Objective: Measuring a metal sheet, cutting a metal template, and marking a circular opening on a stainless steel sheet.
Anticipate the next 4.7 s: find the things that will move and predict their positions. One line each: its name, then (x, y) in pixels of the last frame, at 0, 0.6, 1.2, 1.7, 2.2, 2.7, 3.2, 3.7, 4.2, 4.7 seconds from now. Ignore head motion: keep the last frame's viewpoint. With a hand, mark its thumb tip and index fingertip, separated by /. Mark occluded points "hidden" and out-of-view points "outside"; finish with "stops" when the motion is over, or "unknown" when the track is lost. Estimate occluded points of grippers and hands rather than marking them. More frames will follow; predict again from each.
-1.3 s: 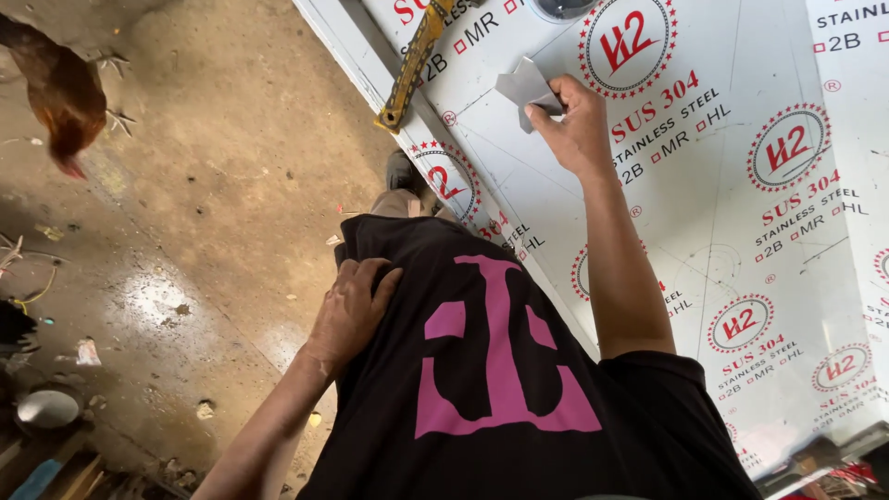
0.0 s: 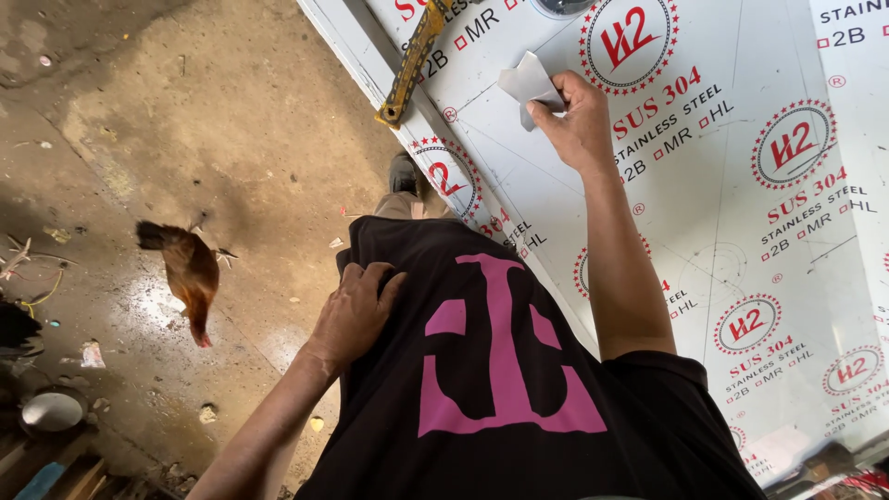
small notched metal template: (531, 87) (530, 87) (531, 86) (532, 84) (530, 86) (531, 87) (535, 87) (536, 93) (529, 98) (527, 70)
left hand: (400, 278)/(386, 266) (403, 278)/(393, 263) (404, 276)/(392, 258) (407, 276)/(397, 253) (408, 279)/(393, 256) (408, 277)/(391, 253) (447, 174)/(437, 161) (495, 93)/(494, 75) (499, 98)/(498, 92) (489, 78)/(493, 78)
right hand: (531, 104)/(539, 93) (532, 105)/(539, 95) (532, 104)/(539, 95) (533, 103)/(541, 92) (532, 105)/(540, 94) (533, 106)/(542, 95) (538, 106)/(545, 93) (539, 110)/(545, 102) (536, 115)/(542, 110) (588, 86)/(564, 102)

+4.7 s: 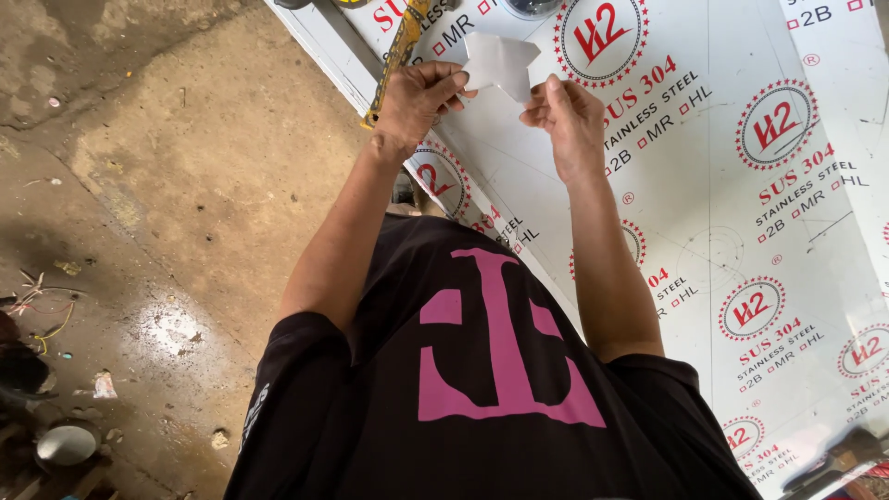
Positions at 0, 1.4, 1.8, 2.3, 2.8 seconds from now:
small notched metal template: (500, 65) (515, 86) (503, 90) (501, 98) (526, 106)
left hand: (464, 75)/(469, 76) (467, 85)/(477, 85) (478, 114)/(480, 106) (470, 112)/(474, 102) (416, 78)/(419, 65)
right hand: (560, 75)/(539, 94) (518, 108)/(517, 102) (518, 92)/(507, 99) (505, 110)/(506, 95) (528, 120)/(532, 105)

